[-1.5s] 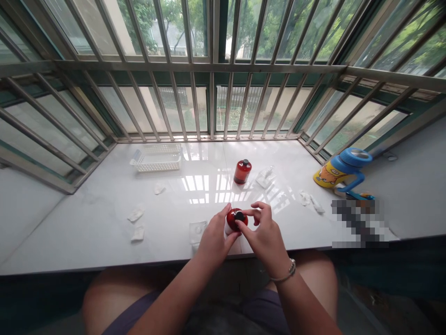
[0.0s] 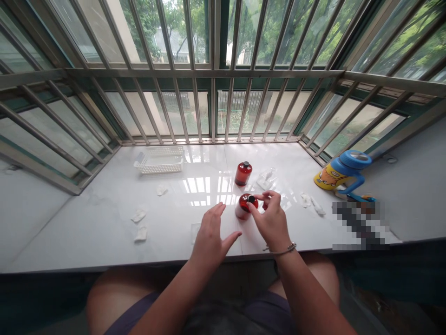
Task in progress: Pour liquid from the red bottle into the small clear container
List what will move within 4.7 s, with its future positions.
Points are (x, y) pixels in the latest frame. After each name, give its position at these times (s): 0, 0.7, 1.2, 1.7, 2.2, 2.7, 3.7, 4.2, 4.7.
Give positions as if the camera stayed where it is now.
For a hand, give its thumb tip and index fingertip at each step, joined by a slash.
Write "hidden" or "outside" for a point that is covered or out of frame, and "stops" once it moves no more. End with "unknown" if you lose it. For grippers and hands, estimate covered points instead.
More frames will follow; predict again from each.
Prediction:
red bottle with black cap: (246, 206) (252, 193) stops
small clear square container: (196, 234) (203, 234) (220, 235) stops
white dropper cap: (318, 207) (318, 206) (319, 206) (254, 228) (224, 232) (221, 229) (219, 233) stops
left hand: (236, 231)/(228, 206) (201, 241)/(201, 221) (219, 244)/(217, 223) (219, 245)/(216, 223) (220, 245)/(217, 222) (219, 244)/(218, 223) (219, 246)/(210, 214) stops
right hand: (250, 204)/(263, 195) (298, 195)/(302, 191) (314, 205)/(317, 203) (254, 231)/(256, 224) (226, 236)/(223, 233) (221, 240)/(226, 212) (221, 248)/(231, 221) (222, 246)/(233, 225) (222, 237)/(227, 224)

